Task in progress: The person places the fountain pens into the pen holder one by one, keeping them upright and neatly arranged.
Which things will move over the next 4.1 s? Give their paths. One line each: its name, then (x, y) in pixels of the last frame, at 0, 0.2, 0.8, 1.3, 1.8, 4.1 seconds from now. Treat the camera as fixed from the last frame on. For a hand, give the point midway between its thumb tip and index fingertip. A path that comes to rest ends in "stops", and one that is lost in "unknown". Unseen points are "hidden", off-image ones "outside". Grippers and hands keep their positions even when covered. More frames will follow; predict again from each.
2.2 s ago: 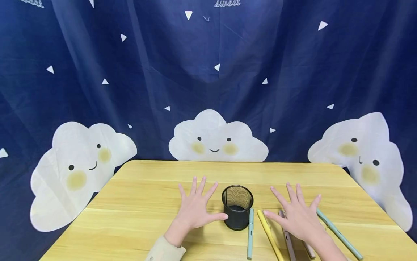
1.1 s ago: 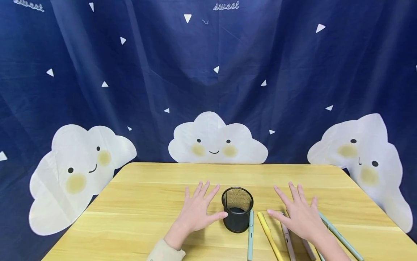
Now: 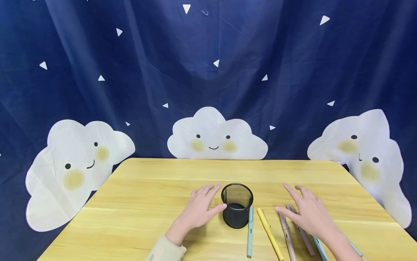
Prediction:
right hand: (279, 196) (283, 197) (292, 200) (299, 201) (305, 203) unknown

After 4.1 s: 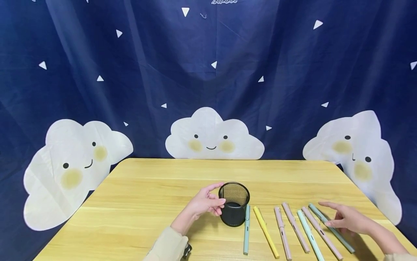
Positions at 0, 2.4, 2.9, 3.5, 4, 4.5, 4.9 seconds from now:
gray-green fountain pen: (331, 228) hidden (335, 224) (333, 221) (334, 220) (329, 216) (326, 212)

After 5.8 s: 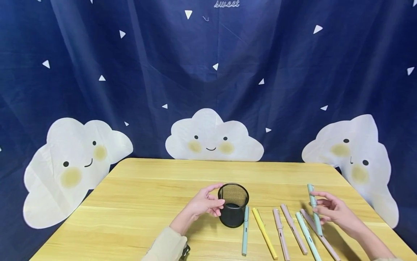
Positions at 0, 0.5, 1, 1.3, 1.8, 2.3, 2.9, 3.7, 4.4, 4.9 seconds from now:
gray-green fountain pen: (315, 210) (309, 209) (302, 207) (297, 205) (288, 202) (280, 201) (273, 198) (262, 192) (251, 186) (246, 184)
right hand: (313, 203) (307, 201) (299, 198) (295, 196) (285, 193) (277, 192) (272, 187) (262, 182) (251, 176) (246, 174)

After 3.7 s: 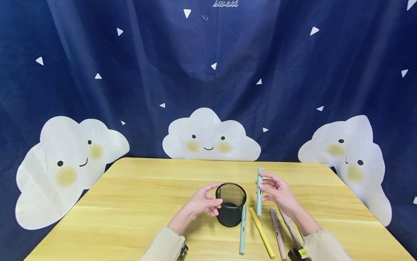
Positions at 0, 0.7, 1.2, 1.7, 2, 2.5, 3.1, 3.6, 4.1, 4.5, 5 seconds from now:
gray-green fountain pen: (259, 191) (249, 185) (243, 184) (238, 182) (235, 184) (233, 183) (230, 184) (227, 188) (225, 192) (225, 195) (226, 199)
right hand: (259, 181) (249, 175) (244, 174) (240, 171) (239, 170) (236, 171) (233, 174) (228, 175) (226, 177) stops

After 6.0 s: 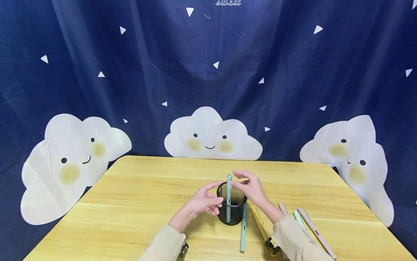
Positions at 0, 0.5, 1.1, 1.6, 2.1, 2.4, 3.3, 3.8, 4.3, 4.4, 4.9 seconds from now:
right hand: (232, 178) (237, 180) (244, 182) (255, 182) (266, 183) (270, 184) (283, 192) (290, 197) (297, 199) (298, 200) (300, 203)

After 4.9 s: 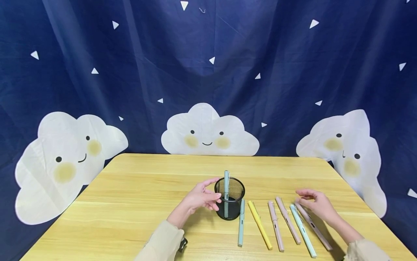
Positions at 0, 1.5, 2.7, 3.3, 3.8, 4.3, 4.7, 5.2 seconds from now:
pale pink fountain pen: (313, 226) (313, 226) (314, 226) (314, 223) (308, 217) (302, 213) (297, 211) (288, 205)
right hand: (296, 197) (300, 210) (305, 212) (303, 207) (297, 201) (292, 198) (288, 194) (282, 188)

